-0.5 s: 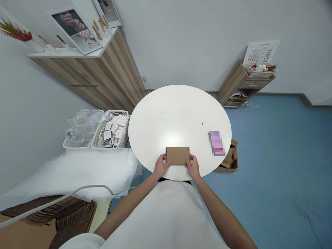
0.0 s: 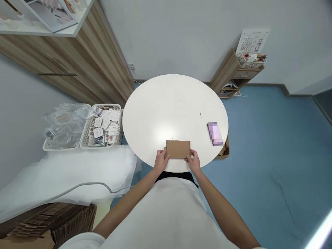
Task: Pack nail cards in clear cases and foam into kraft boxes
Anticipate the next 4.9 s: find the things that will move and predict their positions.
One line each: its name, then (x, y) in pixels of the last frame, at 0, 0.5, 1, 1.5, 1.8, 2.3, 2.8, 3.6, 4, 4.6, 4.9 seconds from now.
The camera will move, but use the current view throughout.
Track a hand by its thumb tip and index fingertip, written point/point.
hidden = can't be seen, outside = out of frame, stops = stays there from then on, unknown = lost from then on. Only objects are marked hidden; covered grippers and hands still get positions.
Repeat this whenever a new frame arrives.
small kraft cardboard box: (178, 149) (174, 149) (210, 147) (228, 143) (223, 138) (223, 138) hidden hidden hidden hidden hidden
white nail card with pink nails: hidden hidden hidden hidden hidden hidden hidden (109, 139) (109, 139) (107, 138) (101, 139)
left hand: (169, 155)/(167, 147) (169, 154)/(166, 146) (234, 150)/(230, 138) (255, 152)/(248, 140) (246, 162)/(242, 151) (203, 160)/(200, 153) (152, 175)/(151, 169) (98, 146)/(100, 144) (88, 135)/(100, 134) (90, 136)/(98, 135) (91, 141)/(89, 140)
right hand: (188, 155)/(189, 150) (188, 156)/(189, 149) (250, 157)/(250, 152) (266, 158)/(268, 155) (249, 163)/(248, 157) (220, 156)/(216, 152) (170, 170)/(166, 172) (114, 143)/(110, 142) (112, 139)/(106, 136) (110, 141)/(102, 133) (100, 144)/(92, 130)

